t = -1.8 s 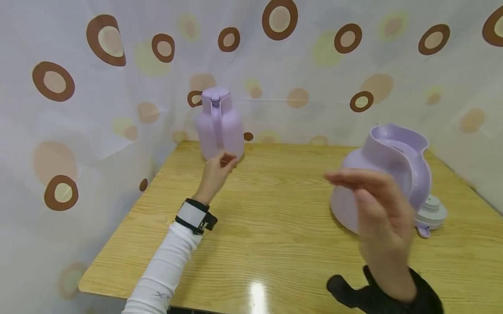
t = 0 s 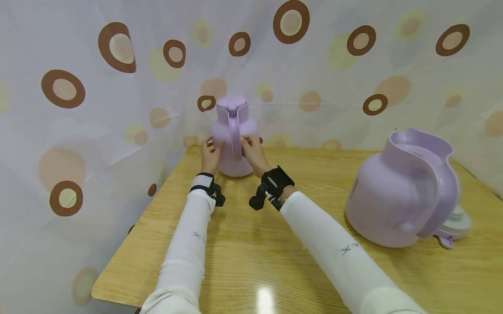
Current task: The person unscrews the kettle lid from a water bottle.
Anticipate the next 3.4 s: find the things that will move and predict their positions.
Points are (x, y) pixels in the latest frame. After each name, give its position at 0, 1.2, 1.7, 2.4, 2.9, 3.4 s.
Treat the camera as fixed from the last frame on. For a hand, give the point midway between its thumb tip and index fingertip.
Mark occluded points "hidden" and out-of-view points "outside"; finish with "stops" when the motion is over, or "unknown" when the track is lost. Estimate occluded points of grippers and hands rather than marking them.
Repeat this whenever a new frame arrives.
purple kettle with lid: (235, 142) (243, 149) (251, 154) (265, 160) (272, 164) (280, 168)
purple kettle lid: (232, 103) (240, 108) (250, 111) (264, 115) (273, 118) (281, 121)
left hand: (225, 139) (232, 142) (240, 147) (251, 152) (257, 156) (263, 160)
right hand: (246, 138) (256, 148) (265, 154) (278, 163) (287, 168) (293, 173)

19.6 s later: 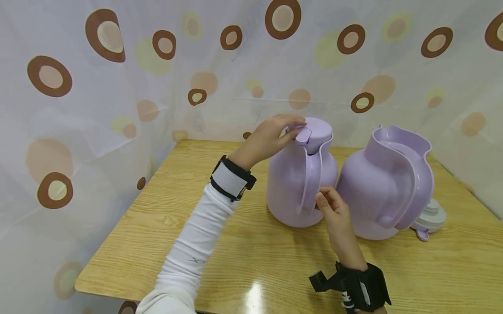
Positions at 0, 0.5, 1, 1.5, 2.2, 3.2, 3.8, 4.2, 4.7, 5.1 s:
left hand: (308, 129) (314, 134) (318, 133) (318, 133) (321, 133) (324, 136) (313, 134) (323, 135) (312, 135) (319, 135)

